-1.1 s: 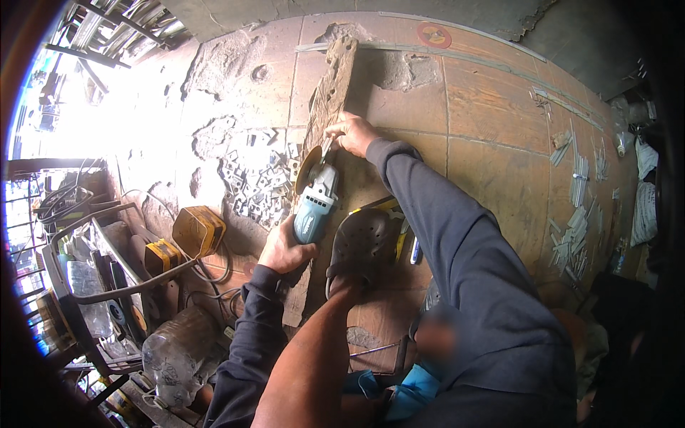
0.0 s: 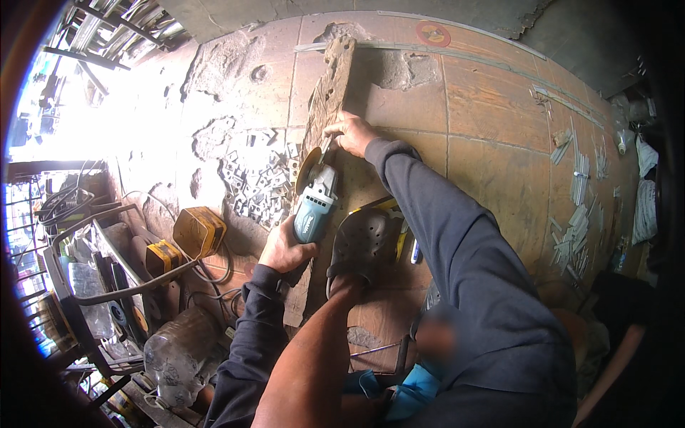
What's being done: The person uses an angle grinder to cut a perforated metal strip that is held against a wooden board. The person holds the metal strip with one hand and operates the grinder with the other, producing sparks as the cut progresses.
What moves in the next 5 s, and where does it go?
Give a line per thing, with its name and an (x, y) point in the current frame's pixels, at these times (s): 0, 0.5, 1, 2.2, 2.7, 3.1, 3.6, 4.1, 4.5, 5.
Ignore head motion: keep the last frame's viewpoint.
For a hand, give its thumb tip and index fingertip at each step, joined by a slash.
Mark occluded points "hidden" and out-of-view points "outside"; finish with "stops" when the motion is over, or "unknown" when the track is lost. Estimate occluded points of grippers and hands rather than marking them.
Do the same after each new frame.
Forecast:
teal angle grinder with yellow disc: (314, 207) (314, 200) (314, 200) (304, 199) (231, 241) (235, 252) (225, 256) (238, 244) (236, 232) (252, 244)
long perforated metal strip: (324, 151) (325, 149) (324, 149) (326, 146) (313, 199) (352, 172) (414, 164) (386, 187) stops
left hand: (315, 248)/(306, 222) (317, 244)/(307, 218) (318, 244)/(308, 218) (313, 243)/(304, 213) (252, 281)/(247, 253) (252, 288)/(249, 263) (241, 289)/(242, 267) (253, 268)/(255, 251) (247, 243)/(256, 232) (258, 255)/(271, 244)
right hand: (330, 147)/(323, 136) (333, 145)/(323, 134) (333, 145)/(322, 136) (333, 145)/(324, 136) (358, 130)/(352, 120) (441, 100)/(441, 103) (542, 154)/(540, 157) (350, 266)/(342, 234) (285, 302)/(257, 272) (297, 314)/(271, 291)

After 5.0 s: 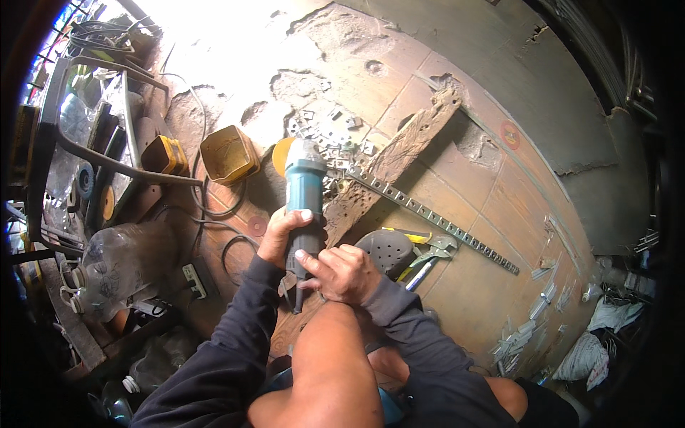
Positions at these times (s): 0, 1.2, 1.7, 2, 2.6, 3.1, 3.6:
teal angle grinder with yellow disc: (304, 201) (255, 237) (253, 232) (260, 224) (222, 293) (222, 293) hidden
left hand: (308, 214)/(316, 211) (258, 266)/(236, 241) (258, 265)/(234, 239) (264, 258)/(241, 237) (544, 391)/(586, 348) (495, 285)/(529, 241) (505, 331)/(538, 292)
right hand: (304, 288)/(300, 254) (465, 360)/(476, 338) (470, 356)/(492, 336) (468, 318)/(490, 299) (452, 304)/(464, 271) (518, 360)/(591, 283) (468, 263)/(490, 206)

